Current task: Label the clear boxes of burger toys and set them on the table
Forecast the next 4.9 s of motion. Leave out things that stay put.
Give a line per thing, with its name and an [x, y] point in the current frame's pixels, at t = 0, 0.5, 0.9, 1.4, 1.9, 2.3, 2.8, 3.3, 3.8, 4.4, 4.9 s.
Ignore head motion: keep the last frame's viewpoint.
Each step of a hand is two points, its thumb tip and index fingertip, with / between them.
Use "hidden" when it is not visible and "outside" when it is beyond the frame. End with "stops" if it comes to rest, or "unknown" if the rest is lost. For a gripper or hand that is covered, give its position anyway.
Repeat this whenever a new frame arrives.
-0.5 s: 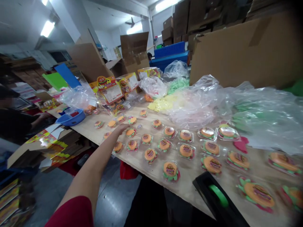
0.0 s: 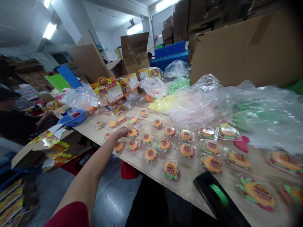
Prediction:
clear box with burger toy: [140, 143] [158, 168] outside outside outside outside outside outside outside outside outside

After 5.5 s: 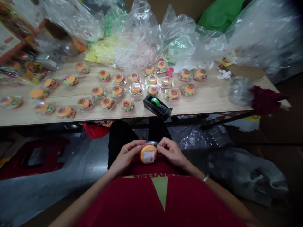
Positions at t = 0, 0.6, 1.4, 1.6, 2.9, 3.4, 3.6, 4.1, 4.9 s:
clear box with burger toy: [149, 153] [153, 160] [154, 154] [155, 154] [157, 161] [158, 154] [158, 152] [148, 158] [149, 151]
left hand: [144, 144]/[147, 142] [148, 154]/[151, 151] [153, 150]/[154, 143] [146, 147]/[148, 147] [155, 148]/[152, 153] [150, 155]/[150, 156] [147, 151]/[151, 147] [143, 149]/[142, 152] [145, 140]/[141, 145]
right hand: [156, 145]/[158, 148] [153, 152]/[153, 155] [160, 144]/[159, 147] [162, 145]/[162, 147] [159, 150]/[163, 154] [162, 144]/[164, 150] [163, 144]/[163, 146] [158, 153]/[154, 154] [157, 142]/[154, 145]

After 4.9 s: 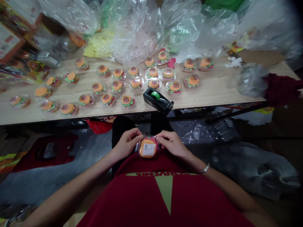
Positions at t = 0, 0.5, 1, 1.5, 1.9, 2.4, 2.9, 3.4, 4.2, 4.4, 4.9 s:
clear box with burger toy: [148, 147] [153, 132] [153, 142] [152, 133] [154, 139] [150, 144] [157, 162] [159, 170] [150, 141] [149, 135] [147, 119]
left hand: [144, 136]/[141, 141] [146, 125]/[143, 127] [149, 130]/[145, 136] [146, 132]/[147, 132] [153, 145]/[156, 144] [163, 159]/[168, 160] [161, 149]/[163, 151] [165, 163]/[164, 166] [148, 128]/[145, 130] [146, 126]/[144, 125] [147, 111]/[145, 111]
right hand: [156, 138]/[154, 140] [162, 126]/[157, 127] [160, 128]/[160, 131] [158, 121]/[160, 124] [155, 130]/[158, 140] [158, 134]/[159, 133] [165, 155]/[164, 150] [169, 167]/[165, 166] [160, 139]/[158, 136] [159, 129]/[157, 128] [179, 99]/[177, 106]

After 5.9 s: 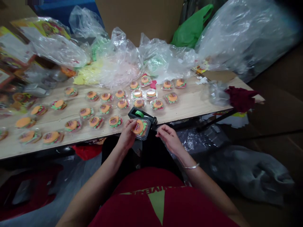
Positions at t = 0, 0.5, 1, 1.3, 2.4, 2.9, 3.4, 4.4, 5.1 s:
clear box with burger toy: [141, 129] [142, 130] [135, 131] [135, 133] hidden hidden hidden [177, 107] [177, 107]
clear box with burger toy: [59, 105] [59, 105] [59, 105] [59, 105] [59, 105] [72, 109] [91, 116] [135, 143] [134, 138]
left hand: [138, 121]/[136, 123] [139, 124]/[137, 124] [133, 128]/[126, 125] [133, 129]/[128, 126] unknown
right hand: [158, 130]/[158, 133] [151, 133]/[154, 137] [149, 132]/[149, 134] [148, 128]/[147, 134] unknown

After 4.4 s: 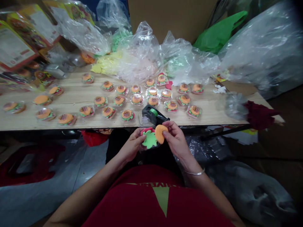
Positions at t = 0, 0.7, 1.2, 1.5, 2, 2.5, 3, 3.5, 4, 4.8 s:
clear box with burger toy: [149, 139] [149, 134] [146, 134] [146, 135] [153, 168] [150, 166] [151, 159] stops
left hand: [149, 135]/[150, 130] [151, 135]/[150, 128] [146, 133]/[147, 127] [146, 135]/[146, 129] [148, 170]/[152, 155] [142, 173]/[148, 158] [143, 159]/[151, 154] [147, 150]/[151, 147] [150, 155]/[153, 148] [148, 150]/[150, 149]
right hand: [161, 133]/[161, 127] [152, 143]/[152, 136] [150, 148]/[149, 132] [154, 147]/[154, 130] [163, 169]/[156, 156] [163, 174]/[152, 155] [160, 159]/[152, 149] [160, 151]/[155, 144] [158, 152]/[151, 150] [158, 150]/[156, 151]

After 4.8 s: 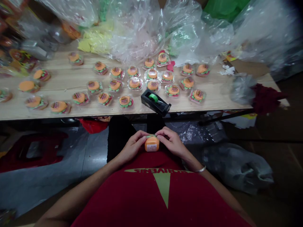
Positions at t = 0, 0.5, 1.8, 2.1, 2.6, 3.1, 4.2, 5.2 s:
clear box with burger toy: [152, 144] [154, 145] [161, 156] [160, 139] [158, 157] [159, 163] [170, 145] [139, 124]
left hand: [148, 138]/[150, 136] [149, 137]/[149, 137] [157, 148]/[159, 147] [154, 134]/[156, 131] [153, 149]/[156, 148] [155, 155]/[155, 155] [155, 139]/[162, 138] [138, 116]/[139, 116]
right hand: [159, 137]/[156, 137] [160, 136]/[160, 138] [159, 145]/[162, 148] [164, 133]/[165, 137] [160, 148]/[158, 150] [158, 154]/[161, 157] [164, 132]/[153, 137] [172, 132]/[170, 135]

